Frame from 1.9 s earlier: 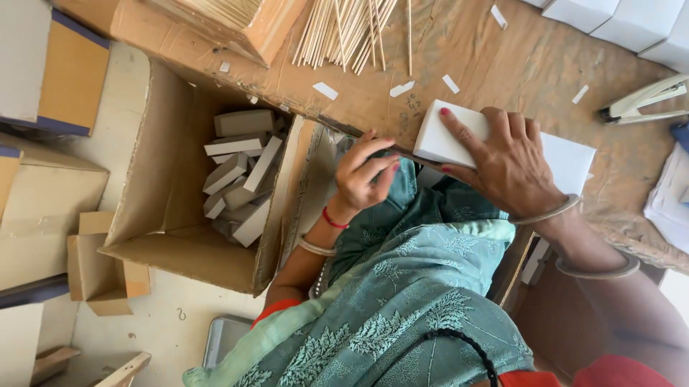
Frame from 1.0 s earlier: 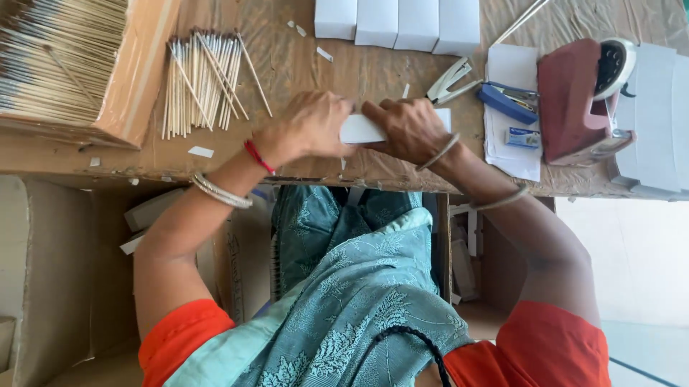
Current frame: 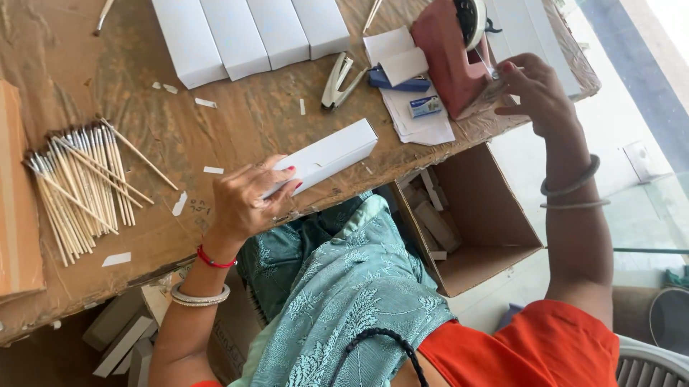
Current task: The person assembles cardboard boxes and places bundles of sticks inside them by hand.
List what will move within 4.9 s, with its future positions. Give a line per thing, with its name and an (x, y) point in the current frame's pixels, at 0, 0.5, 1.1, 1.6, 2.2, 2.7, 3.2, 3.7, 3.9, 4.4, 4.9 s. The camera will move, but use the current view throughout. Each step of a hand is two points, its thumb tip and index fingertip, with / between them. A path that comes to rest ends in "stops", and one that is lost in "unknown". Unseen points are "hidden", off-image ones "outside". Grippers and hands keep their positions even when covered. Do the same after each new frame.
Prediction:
white cardboard box: (321, 160) (315, 166) (306, 165) (304, 163) (258, 159) (263, 153) (251, 171) (261, 217) (274, 203) (270, 146) (306, 159)
left hand: (300, 183)/(290, 173) (295, 186)/(285, 176) (272, 188)/(276, 171) (268, 192)/(292, 178) (273, 166)/(269, 153) (272, 148)/(268, 137) (261, 167)/(259, 151) (291, 237)/(274, 229) (288, 224)/(294, 215) (270, 194)/(208, 148) (278, 184)/(282, 175)
right hand: (507, 70)/(504, 69) (496, 97)/(494, 107) (332, 151)/(288, 185) (359, 184)/(338, 186) (409, 141)/(407, 133) unknown

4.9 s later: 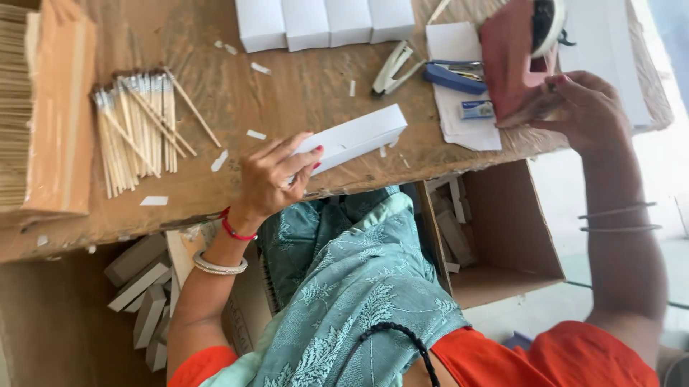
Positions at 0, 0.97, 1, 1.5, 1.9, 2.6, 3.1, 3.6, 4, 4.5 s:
white cardboard box: (347, 141) (343, 138) (342, 138) (323, 138) (296, 128) (313, 125) (302, 140) (310, 191) (303, 149) (361, 57)
left hand: (315, 160)/(320, 151) (306, 156)/(313, 140) (304, 156)/(314, 141) (283, 166)/(297, 147) (299, 141)/(298, 115) (318, 132)/(308, 118) (302, 158)/(307, 150) (324, 213)/(326, 200) (308, 180)/(296, 146) (335, 140)/(325, 100)
right hand: (560, 82)/(550, 86) (367, 131)/(323, 155) (368, 130)/(322, 156) (393, 139)/(390, 137) (384, 152)/(381, 145) (548, 105)/(541, 110) (506, 158)/(458, 162) (412, 169)/(340, 204) (388, 155)/(337, 173) (373, 69)/(395, 3)

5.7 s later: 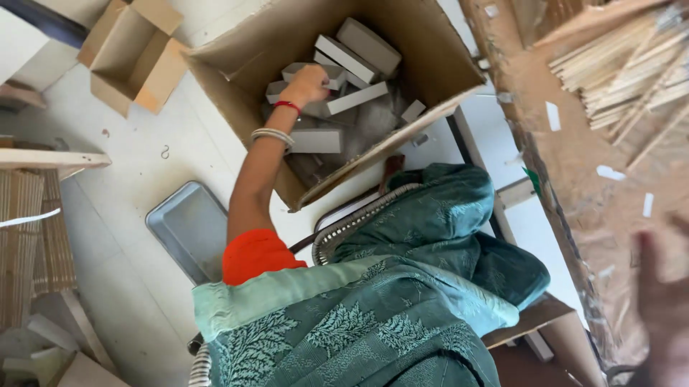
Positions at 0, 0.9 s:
white cardboard box: (314, 76) (304, 66)
left hand: (326, 90)/(326, 82) (327, 112)/(320, 97)

